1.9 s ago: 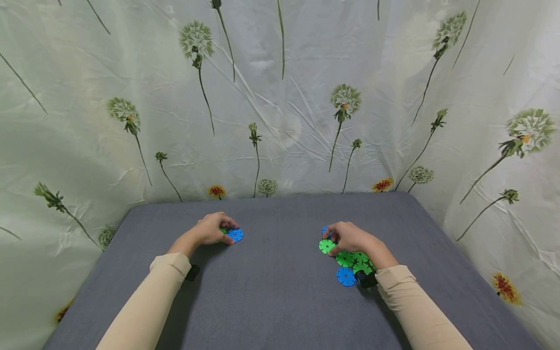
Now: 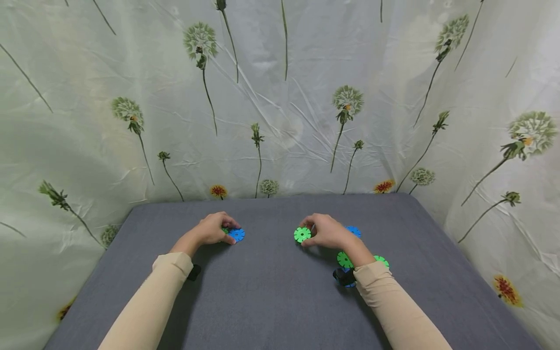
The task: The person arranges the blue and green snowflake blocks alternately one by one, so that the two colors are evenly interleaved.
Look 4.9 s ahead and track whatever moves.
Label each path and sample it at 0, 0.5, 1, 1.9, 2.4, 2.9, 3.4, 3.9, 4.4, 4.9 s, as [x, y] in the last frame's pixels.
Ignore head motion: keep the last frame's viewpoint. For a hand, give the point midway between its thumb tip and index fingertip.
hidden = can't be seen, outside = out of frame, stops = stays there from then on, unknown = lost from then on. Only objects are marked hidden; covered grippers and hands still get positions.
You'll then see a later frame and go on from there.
green snowflake block: [302, 234] [279, 232] [264, 235] [253, 234] stops
left hand: [235, 236] [235, 237] [235, 236] [234, 237] [234, 237] [234, 237] [235, 237] [235, 237] [239, 235] [248, 235]
right hand: [298, 239] [274, 236] [258, 239] [247, 238] [247, 236] [247, 236] [247, 236] [248, 236] [267, 231] [300, 226]

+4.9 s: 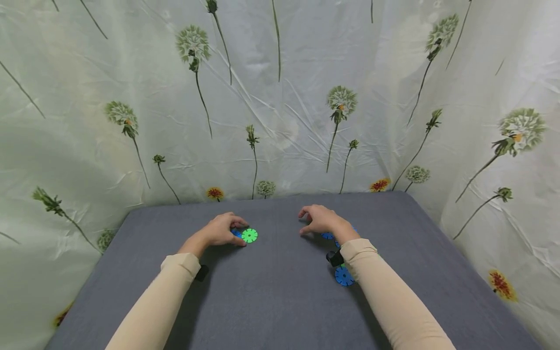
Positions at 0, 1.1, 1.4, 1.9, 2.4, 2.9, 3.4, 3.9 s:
right hand: [296, 227] [319, 232] stops

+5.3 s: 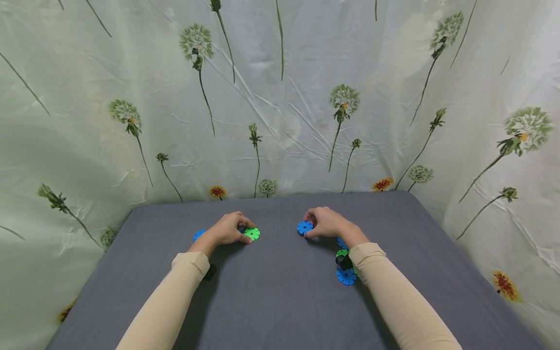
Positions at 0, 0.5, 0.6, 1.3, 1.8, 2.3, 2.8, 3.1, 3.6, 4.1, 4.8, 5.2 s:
blue snowflake block: [304, 228] [290, 230] [286, 232] [271, 232] stops
left hand: [250, 236] [250, 236] [250, 236] [251, 236] [251, 236] [251, 236] [251, 235] [252, 234] [260, 233] [265, 234] stops
right hand: [302, 230] [287, 233] [283, 234] [267, 235] [263, 235] [262, 235] [263, 235] [264, 235] [289, 233] [329, 247] [343, 261] [341, 260]

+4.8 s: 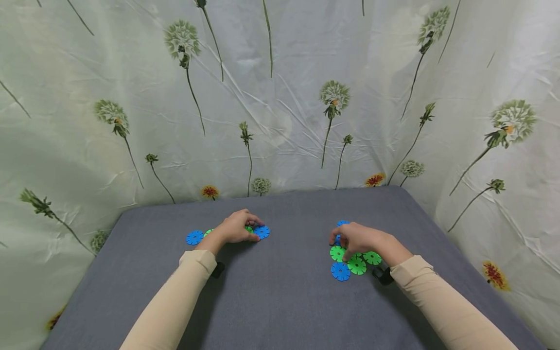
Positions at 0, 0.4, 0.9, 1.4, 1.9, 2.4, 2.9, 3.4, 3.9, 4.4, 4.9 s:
green snowflake block: [338, 253] [336, 252] [332, 252] [330, 250] [328, 249] [325, 249] [318, 243] [303, 230] [289, 229] [283, 230] [279, 230]
right hand: [336, 257] [334, 257] [330, 256] [327, 254] [324, 254] [321, 255] [315, 248] [299, 234] [286, 232] [278, 233] [275, 234]

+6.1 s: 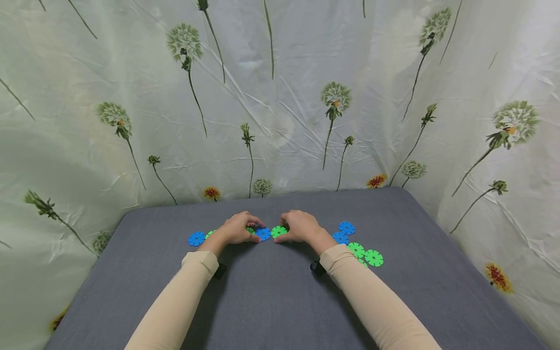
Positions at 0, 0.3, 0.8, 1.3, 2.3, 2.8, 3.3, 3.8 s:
left hand: [260, 235] [261, 235] [263, 232] [273, 232] [279, 235] stops
right hand: [275, 235] [282, 232] [308, 231] [332, 257] [339, 278] stops

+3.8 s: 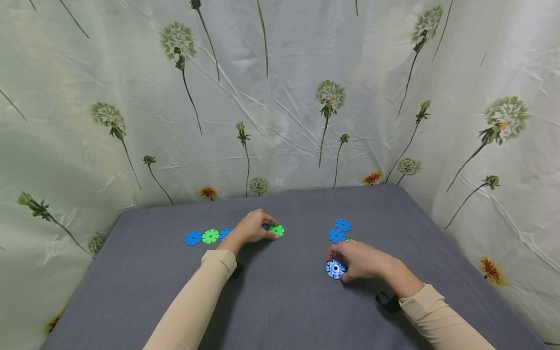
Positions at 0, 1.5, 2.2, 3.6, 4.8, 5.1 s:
blue snowflake block: [336, 268] [300, 229] [294, 229] stops
left hand: [276, 234] [276, 233] [276, 233] [277, 231] [288, 229] [290, 230]
right hand: [333, 275] [295, 231] [290, 232] [306, 227] [354, 267] [354, 270]

